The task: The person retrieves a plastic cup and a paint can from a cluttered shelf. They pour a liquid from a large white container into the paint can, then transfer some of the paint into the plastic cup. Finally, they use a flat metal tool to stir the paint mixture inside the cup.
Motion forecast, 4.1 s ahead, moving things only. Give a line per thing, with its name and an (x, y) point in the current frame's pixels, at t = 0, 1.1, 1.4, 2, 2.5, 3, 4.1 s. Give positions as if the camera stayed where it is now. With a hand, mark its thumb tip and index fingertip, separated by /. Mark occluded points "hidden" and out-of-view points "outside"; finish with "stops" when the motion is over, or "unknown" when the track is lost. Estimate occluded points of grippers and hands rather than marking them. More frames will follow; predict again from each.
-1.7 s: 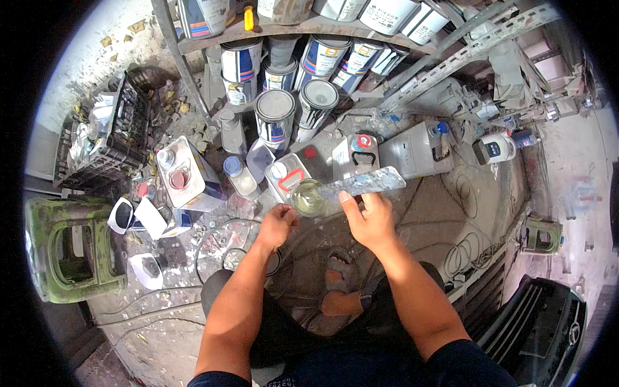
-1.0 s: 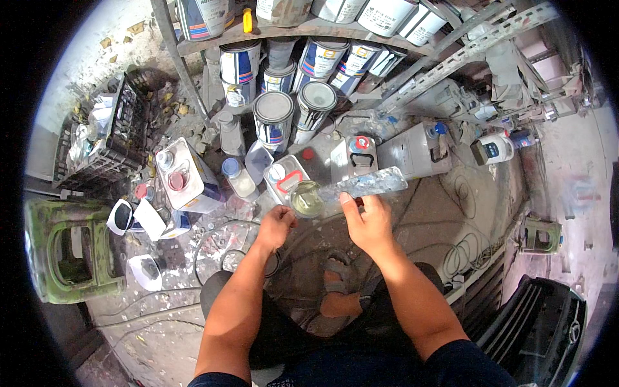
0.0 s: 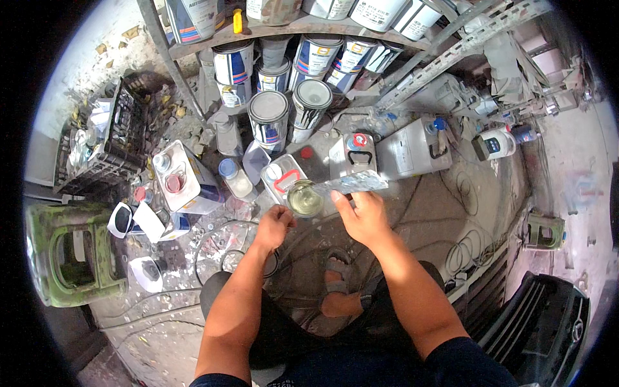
flat paint-stained metal stirring stick: (346, 184) (345, 185) (351, 182) (351, 185) (344, 187) (341, 186) (355, 175)

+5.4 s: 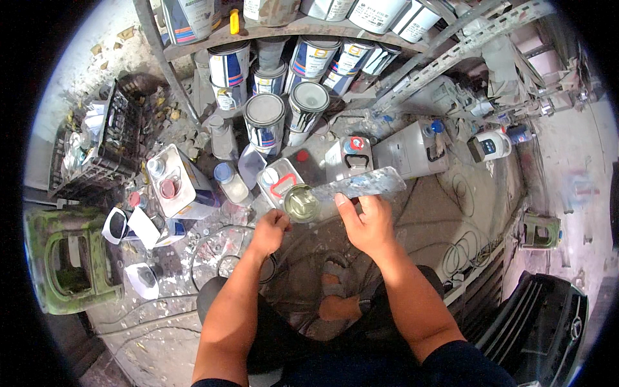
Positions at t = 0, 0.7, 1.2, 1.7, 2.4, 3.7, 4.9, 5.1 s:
flat paint-stained metal stirring stick: (356, 185) (352, 190) (348, 190) (341, 192) stops

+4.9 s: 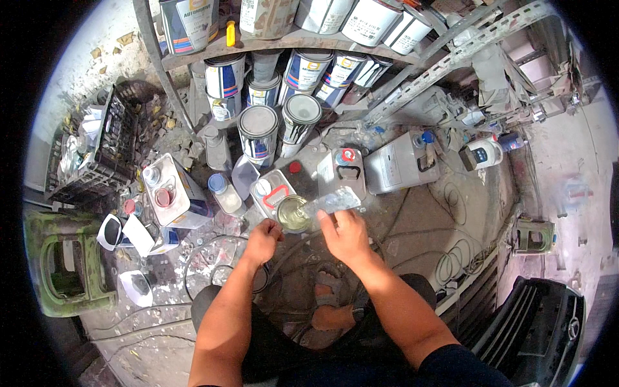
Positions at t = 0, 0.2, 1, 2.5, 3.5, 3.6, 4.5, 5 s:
flat paint-stained metal stirring stick: (329, 203) (330, 205) (340, 199) (335, 202) (339, 202) (339, 201) (325, 206) (327, 204)

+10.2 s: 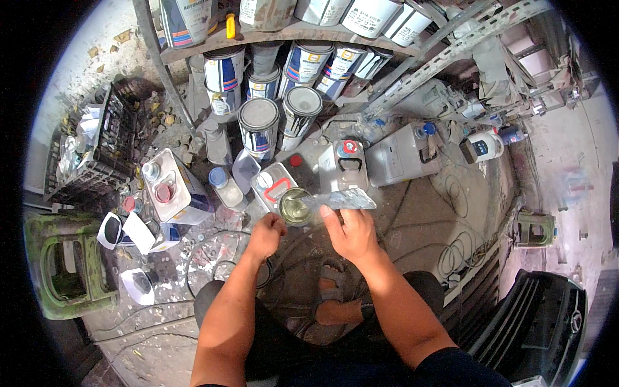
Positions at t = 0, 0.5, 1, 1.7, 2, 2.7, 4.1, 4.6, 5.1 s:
flat paint-stained metal stirring stick: (340, 200) (347, 199) (339, 204) (344, 201) (340, 198) (379, 199) (385, 196) (382, 195) (379, 189)
right hand: (325, 210)/(328, 205) (331, 211)/(334, 204) (325, 213)/(331, 211) (329, 212)/(334, 205) (330, 209)/(335, 204) (378, 205)/(380, 205) (395, 202)/(396, 199) (401, 195)/(398, 196) (398, 189)/(395, 192)

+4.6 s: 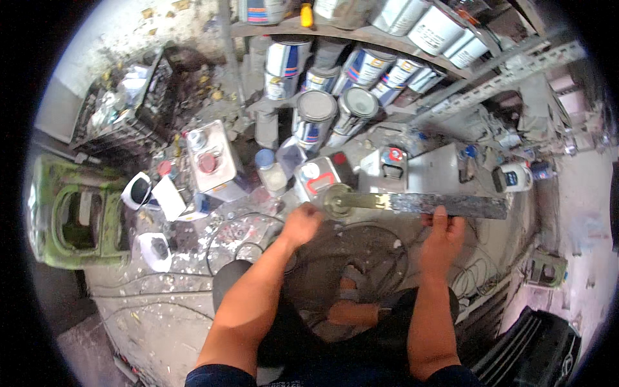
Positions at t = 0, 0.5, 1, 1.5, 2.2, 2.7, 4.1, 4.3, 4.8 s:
flat paint-stained metal stirring stick: (424, 204) (421, 198) (398, 205) (373, 215) (372, 218) (399, 220) (407, 208) (402, 203) (377, 212)
left hand: (320, 214)/(315, 214) (317, 224)/(306, 224) (313, 217)/(312, 218) (319, 215)/(319, 217) stops
right hand: (441, 208)/(438, 208) (440, 201)/(435, 204) (429, 212)/(426, 214) (399, 225)/(393, 229) (398, 229)/(394, 231) (423, 229)/(419, 231) (434, 219)/(429, 221) (433, 214)/(427, 216) (410, 216)/(403, 208)

